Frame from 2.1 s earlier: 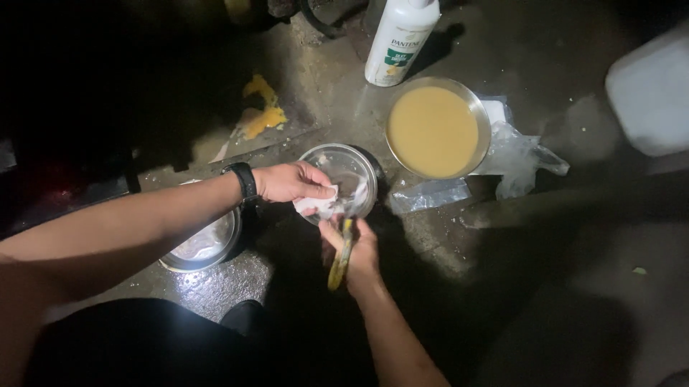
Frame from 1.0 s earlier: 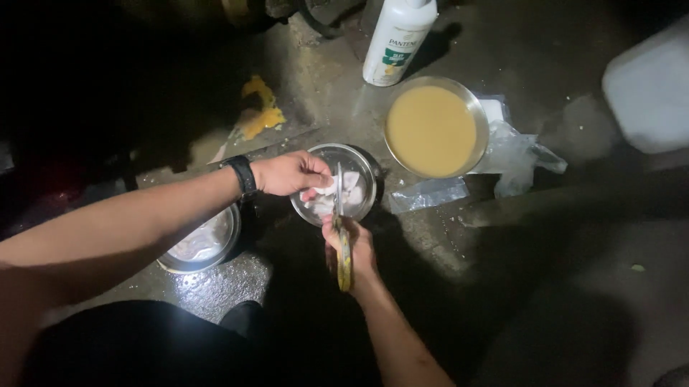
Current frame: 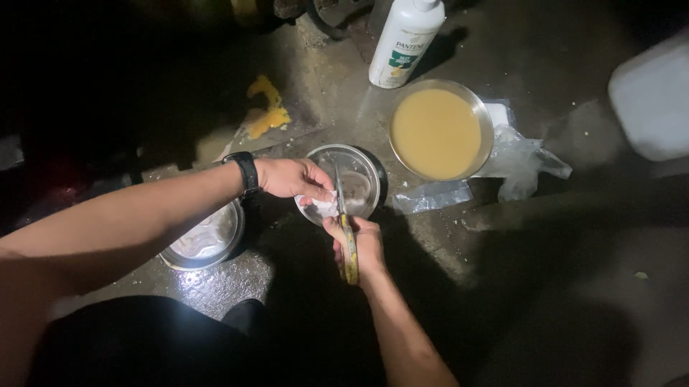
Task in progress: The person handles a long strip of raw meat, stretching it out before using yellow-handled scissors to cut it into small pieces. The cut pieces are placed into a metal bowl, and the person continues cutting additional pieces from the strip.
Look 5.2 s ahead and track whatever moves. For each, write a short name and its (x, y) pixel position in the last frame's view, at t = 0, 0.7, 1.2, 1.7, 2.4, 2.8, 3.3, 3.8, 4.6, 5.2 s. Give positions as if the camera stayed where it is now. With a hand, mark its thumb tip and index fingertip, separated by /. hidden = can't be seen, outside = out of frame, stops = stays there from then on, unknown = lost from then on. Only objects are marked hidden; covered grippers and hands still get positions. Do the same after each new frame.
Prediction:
yellow-handled scissors: (346, 226) (385, 202) (344, 227) (350, 235) (362, 230) (341, 230) (351, 232) (395, 195) (338, 234) (340, 231)
long strip of raw meat: (322, 203) (342, 188) (329, 191) (316, 207) (335, 184) (327, 193) (315, 200) (354, 182) (326, 185) (313, 193)
left hand: (330, 200)/(334, 200) (347, 183)/(342, 192) (334, 189)/(331, 197) (335, 207)/(337, 205) (339, 181)/(336, 190) (329, 193)/(325, 200) (334, 199)/(335, 198) (350, 196)/(352, 180) (336, 182)/(335, 186) (329, 192)/(329, 195)
right hand: (323, 218)/(333, 230) (357, 186)/(370, 186) (325, 220)/(326, 234) (322, 224)/(335, 223) (352, 211)/(349, 220) (323, 225)/(323, 234) (321, 224)/(337, 215) (357, 179)/(388, 179) (324, 228)/(319, 222) (318, 223)/(324, 243)

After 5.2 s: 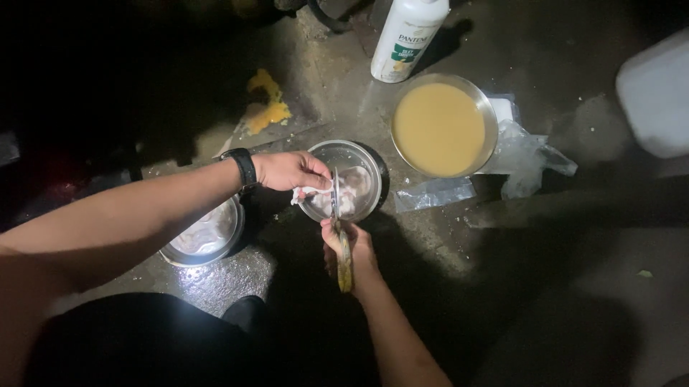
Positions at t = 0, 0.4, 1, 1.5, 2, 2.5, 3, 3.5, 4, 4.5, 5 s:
yellow-handled scissors: (340, 229) (362, 216) (380, 209) (344, 228) (340, 230) (378, 192) (345, 238) (341, 237) (365, 216) (390, 200) (345, 226)
long strip of raw meat: (312, 190) (316, 200) (335, 180) (327, 188) (313, 196) (346, 186) (335, 176) (319, 192) (323, 200) (343, 184) (337, 184)
left hand: (328, 189)/(329, 192) (336, 199)/(339, 195) (343, 174)/(342, 183) (329, 186)/(322, 194) (325, 196)/(325, 201) (350, 186)/(356, 180) (337, 176)/(337, 182) (328, 191)/(328, 195) (339, 203)/(343, 198) (350, 184)/(343, 193) (334, 183)/(324, 192)
right hand: (318, 221)/(324, 241) (323, 208)/(344, 205) (359, 187)/(365, 196) (324, 225)/(325, 228) (319, 224)/(326, 241) (339, 186)/(369, 180) (330, 225)/(327, 233) (319, 231)/(327, 241) (324, 209)/(348, 200) (360, 184)/(374, 185) (327, 224)/(327, 218)

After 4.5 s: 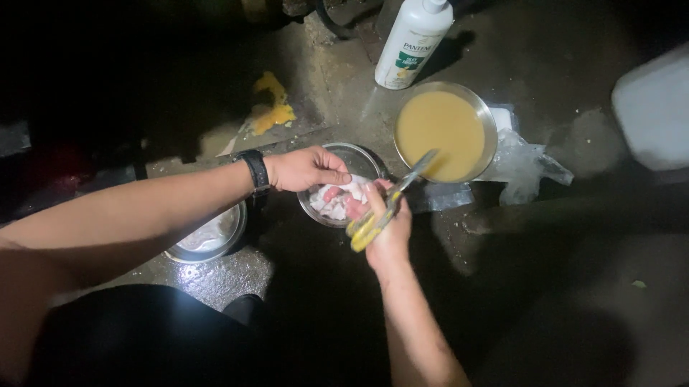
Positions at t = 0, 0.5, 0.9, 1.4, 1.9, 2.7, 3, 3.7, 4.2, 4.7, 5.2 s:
yellow-handled scissors: (392, 202) (346, 227) (343, 239) (366, 217) (393, 197) (341, 235) (350, 227) (365, 228) (342, 233) (348, 228) (401, 188)
long strip of raw meat: (347, 185) (340, 185) (324, 192) (326, 199) (343, 185) (325, 187) (320, 190) (335, 179) (322, 188) (317, 198) (351, 181)
left hand: (354, 185)/(347, 193) (337, 183)/(327, 192) (330, 192)/(317, 195) (345, 197)/(347, 195) (349, 182)/(345, 189) (331, 185)/(326, 189) (340, 189)/(339, 189) (346, 177)/(342, 185) (332, 186)/(325, 191) (333, 197)/(334, 199) (347, 182)/(350, 183)
right hand: (363, 185)/(376, 187) (328, 224)/(329, 218) (321, 233)/(325, 240) (327, 207)/(352, 201) (365, 179)/(381, 182) (322, 228)/(327, 238) (320, 217)/(336, 210) (353, 208)/(352, 216) (321, 225)/(328, 240) (324, 220)/(335, 229) (358, 177)/(388, 173)

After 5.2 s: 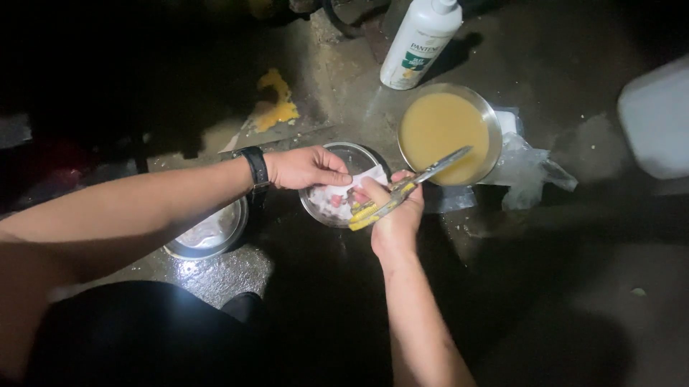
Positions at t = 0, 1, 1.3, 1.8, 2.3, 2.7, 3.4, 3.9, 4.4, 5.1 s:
yellow-handled scissors: (405, 190) (343, 236) (347, 226) (356, 216) (404, 191) (346, 232) (353, 231) (413, 188) (351, 225) (372, 210)
long strip of raw meat: (354, 182) (318, 188) (320, 189) (321, 194) (355, 181) (334, 182) (322, 199) (356, 182) (337, 188) (331, 199)
left hand: (350, 183)/(353, 184) (332, 187)/(330, 193) (336, 190)/(338, 191) (341, 194)/(345, 189) (351, 185)/(351, 188) (347, 177)/(343, 184) (340, 199)/(343, 198) (355, 181)/(354, 187) (346, 183)/(337, 191) (357, 199)/(359, 195)
right hand: (362, 178)/(392, 175) (321, 227)/(328, 242) (323, 218)/(332, 226) (326, 205)/(340, 206) (364, 175)/(390, 175) (328, 221)/(324, 222) (329, 219)/(341, 210) (372, 176)/(400, 173) (333, 219)/(333, 212) (331, 200)/(359, 192)

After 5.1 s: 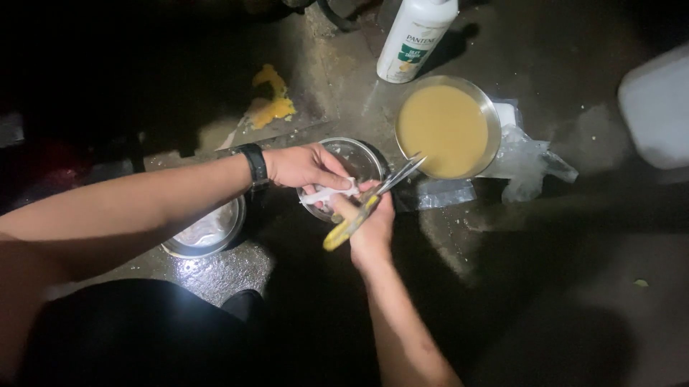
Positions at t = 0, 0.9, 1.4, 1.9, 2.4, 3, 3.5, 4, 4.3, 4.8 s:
yellow-handled scissors: (369, 204) (346, 220) (350, 232) (401, 179) (342, 227) (361, 224) (397, 195) (368, 221) (342, 223) (339, 237)
long strip of raw meat: (327, 193) (332, 181) (315, 191) (351, 176) (326, 179) (313, 194) (346, 188) (330, 185) (324, 187) (318, 194)
left hand: (353, 193)/(355, 189) (340, 180)/(334, 186) (340, 192)/(340, 193) (349, 175)/(346, 181) (341, 177)/(338, 183) (343, 190)/(342, 191) (348, 186)/(345, 188) (344, 179)/(341, 181) (338, 180)/(335, 183) (332, 193)/(330, 194)
right hand: (327, 194)/(355, 186) (327, 217)/(330, 213) (322, 217)/(335, 214) (358, 167)/(390, 164) (325, 220)/(323, 216) (331, 206)/(347, 206) (357, 184)/(388, 181) (356, 194)/(356, 206) (326, 216)/(324, 214) (320, 222)/(326, 240)

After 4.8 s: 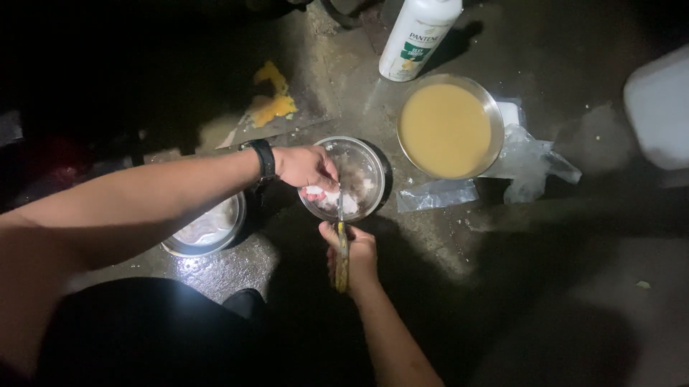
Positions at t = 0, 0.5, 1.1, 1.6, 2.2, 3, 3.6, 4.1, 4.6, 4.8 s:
yellow-handled scissors: (341, 236) (384, 226) (386, 250) (376, 252) (373, 268) (357, 274) (281, 274) (249, 253) (207, 195) (214, 189)
strip of raw meat: hidden hidden hidden hidden (205, 191) (156, 232) (183, 226) (192, 219) (154, 222) (161, 221)
left hand: (334, 191)/(333, 193) (299, 158)/(300, 151) (216, 207)/(212, 203) (222, 203)/(221, 204) (208, 196)/(210, 201) (163, 210)/(164, 221) (171, 210)/(178, 199) (188, 216)/(194, 211) (153, 215)/(158, 219) (160, 219)/(164, 222)
right hand: (322, 221)/(328, 239) (361, 223)/(373, 233) (378, 254)/(386, 258) (371, 248)/(386, 249) (378, 267)/(390, 265) (350, 274)/(359, 279) (272, 283)/(271, 262) (232, 257)/(235, 242) (170, 207)/(203, 184) (177, 198)/(208, 179)

